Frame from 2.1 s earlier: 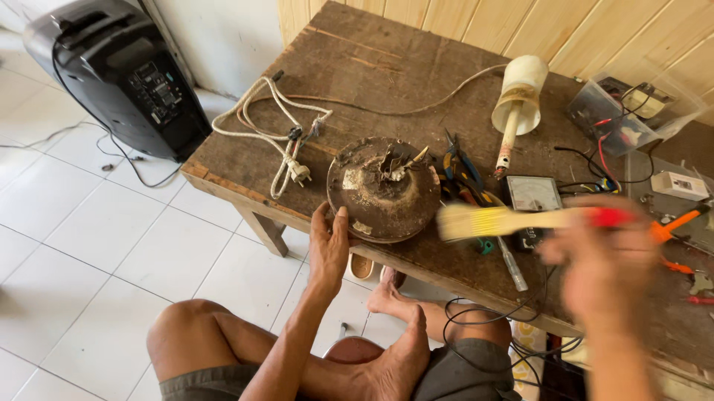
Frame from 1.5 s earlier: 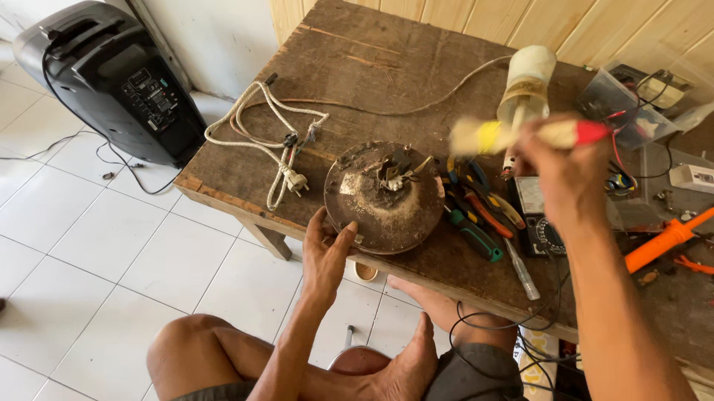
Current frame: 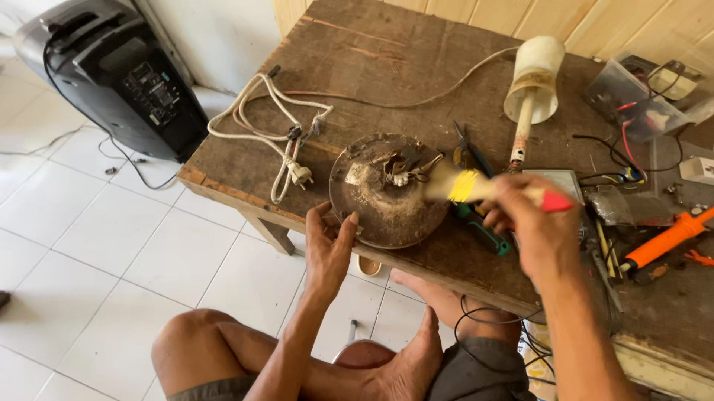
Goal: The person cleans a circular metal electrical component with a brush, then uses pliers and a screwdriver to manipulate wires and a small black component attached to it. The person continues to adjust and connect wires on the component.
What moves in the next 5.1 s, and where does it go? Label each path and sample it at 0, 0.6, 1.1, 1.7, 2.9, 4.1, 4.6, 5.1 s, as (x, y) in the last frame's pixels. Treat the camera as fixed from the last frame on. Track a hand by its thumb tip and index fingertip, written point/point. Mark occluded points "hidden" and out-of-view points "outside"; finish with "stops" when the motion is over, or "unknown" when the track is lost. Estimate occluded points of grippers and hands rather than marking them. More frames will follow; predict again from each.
round rusty metal fan motor: (390, 190) (393, 194) (393, 194) (393, 191) (394, 195) (405, 198) stops
paintbrush with yellow band and red tip: (499, 192) (534, 142) (490, 188) (525, 170) (502, 160) (471, 175) (509, 197) (531, 209)
left hand: (353, 215)/(335, 205) (333, 190)/(319, 181) (363, 216)/(338, 196) (352, 213)/(334, 196) (364, 207)/(338, 191) (378, 199)/(352, 174) (375, 209)/(341, 175) (370, 214)/(339, 180)
right hand: (498, 185)/(497, 182) (534, 134)/(535, 135) (488, 175)/(485, 178) (526, 161)/(526, 164) (496, 153)/(498, 156) (461, 163)/(461, 164) (505, 197)/(501, 190) (526, 206)/(531, 203)

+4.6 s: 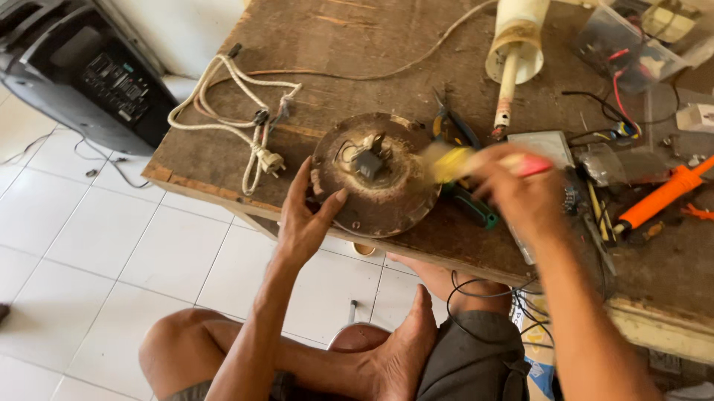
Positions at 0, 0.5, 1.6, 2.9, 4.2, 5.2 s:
paintbrush with yellow band and red tip: (486, 165) (510, 177) (502, 131) (490, 165) (458, 144) (485, 145)
small black capacitor: (368, 164) (368, 164) (368, 164) (368, 164) (365, 142) (364, 143)
left hand: (347, 190)/(309, 158) (341, 197)/(308, 163) (326, 169)/(314, 150) (378, 194)/(373, 193) (382, 166)/(357, 130) (361, 176)/(347, 151)
right hand: (483, 166)/(478, 159) (504, 174)/(509, 170) (500, 124)/(496, 125) (490, 159)/(487, 157) (450, 140)/(451, 137) (448, 185)/(471, 150)

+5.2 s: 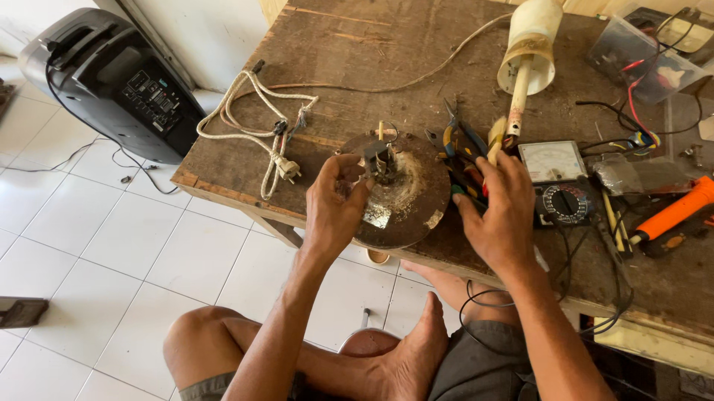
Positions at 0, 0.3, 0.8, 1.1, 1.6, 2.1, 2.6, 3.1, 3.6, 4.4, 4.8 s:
clear-handled screwdriver: (526, 240) (526, 240) (526, 240) (526, 240) (526, 240) (520, 229) (414, 220) (411, 212) (410, 206) (426, 190) (422, 189)
small black capacitor: (375, 151) (376, 153) (375, 154) (374, 157) (371, 164) (377, 170) (379, 180) (379, 181) (380, 179) (389, 175) (387, 176)
left hand: (372, 183)/(359, 159) (374, 180)/(365, 159) (370, 181)/(354, 130) (384, 180)/(380, 143) (390, 181)/(375, 140) (393, 187)/(366, 144) (394, 192)/(384, 154) (393, 190)/(386, 156) (395, 190)/(391, 157) (404, 186)/(390, 151) (402, 183)/(385, 148)
right hand: (458, 193)/(480, 159) (443, 200)/(443, 172) (388, 168)/(388, 152) (366, 219)/(399, 180) (419, 243)/(424, 203) (518, 243)/(525, 221) (415, 235)/(413, 216) (417, 221)/(412, 208) (417, 212)/(406, 205) (439, 197)/(450, 193) (438, 202)/(441, 188)

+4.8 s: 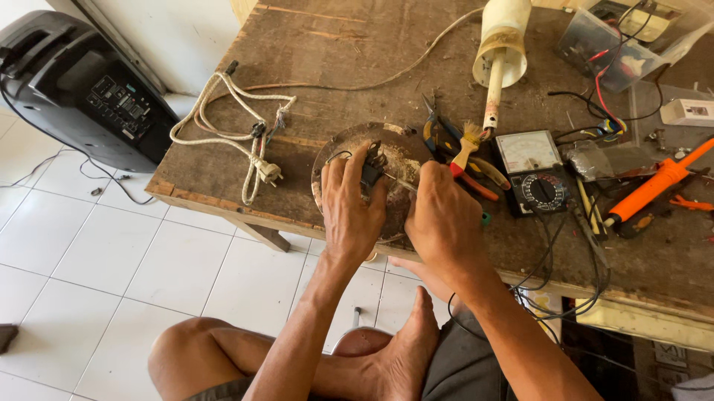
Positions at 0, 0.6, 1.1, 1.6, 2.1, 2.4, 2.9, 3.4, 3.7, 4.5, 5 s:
clear-handled screwdriver: (406, 185) (397, 172) (392, 171) (393, 171) (395, 174) (402, 172) (401, 177) (404, 198) (519, 178) outside (684, 188)
small black capacitor: (370, 174) (370, 173) (369, 172) (366, 173) (367, 174) (366, 174) (364, 177) (365, 193) (361, 186) (319, 184) (318, 183)
left hand: (386, 180)/(367, 146) (377, 187)/(359, 147) (379, 189)/(358, 146) (377, 186)/(353, 145) (378, 188)/(353, 149) (376, 187)/(352, 147) (374, 187)/(351, 150) (369, 203)/(358, 169) (370, 208)/(379, 192) (316, 198)/(312, 180) (314, 196)/(304, 165)
right hand: (422, 197)/(424, 183) (388, 175)/(389, 183) (388, 175)/(394, 182) (387, 174)/(396, 181) (388, 175)/(393, 181) (388, 180)/(391, 179) (384, 180)/(390, 185) (379, 204)/(376, 208) (386, 202)/(386, 206) (690, 143)/(704, 163) (658, 202)/(667, 174)

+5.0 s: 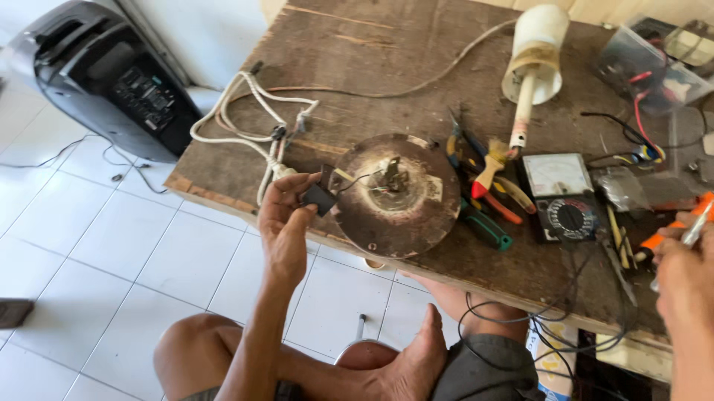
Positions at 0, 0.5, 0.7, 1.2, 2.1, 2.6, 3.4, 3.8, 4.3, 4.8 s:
clear-handled screwdriver: (692, 234) (498, 239) (472, 233) (462, 247) (383, 250) (439, 240) (410, 268) (404, 256) (389, 247) (382, 219)
small black capacitor: (318, 199) (302, 187) (308, 185) (324, 202) (356, 237) (423, 213) (377, 249) (363, 243) (325, 234) (327, 234)
left hand: (313, 212)/(305, 180) (281, 172)/(287, 169) (285, 169)/(284, 171) (349, 190)/(348, 184) (343, 204)/(344, 204) (337, 206)/(339, 207) (348, 232)/(351, 226) (345, 236)/(353, 224) (350, 231)/(338, 215) (352, 229)/(337, 219)
right hand: (664, 246)/(676, 219) (491, 243)/(497, 216) (466, 234)/(469, 216) (468, 245)/(462, 238) (358, 254)/(386, 212) (444, 202)/(407, 211) (375, 274)/(383, 241) (384, 254)/(375, 223) (375, 242)/(364, 206) (369, 212)/(367, 183)

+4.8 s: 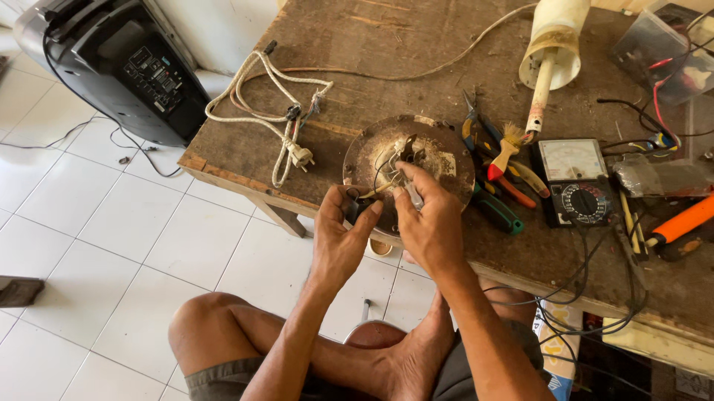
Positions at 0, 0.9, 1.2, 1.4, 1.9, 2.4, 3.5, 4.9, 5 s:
clear-handled screwdriver: (413, 194) (430, 180) (468, 213) (463, 213) (439, 215) (414, 218) (495, 209) (466, 223) (464, 220)
small black capacitor: (356, 208) (348, 212) (342, 202) (337, 190) (359, 214) (370, 221) (358, 224) (395, 234) (395, 233)
left hand: (382, 204)/(366, 194) (369, 209)/(360, 200) (359, 201)/(350, 185) (352, 192)/(341, 169) (374, 210)/(366, 187) (376, 217)/(373, 198) (360, 215)/(358, 179) (401, 208)/(398, 194) (394, 205)/(394, 193)
right hand: (400, 186)/(398, 156) (416, 167)/(413, 170) (445, 204)/(470, 191) (436, 202)/(470, 191) (419, 209)/(415, 189) (403, 205)/(403, 196) (461, 200)/(464, 194) (420, 222)/(422, 214) (418, 218)/(420, 210)

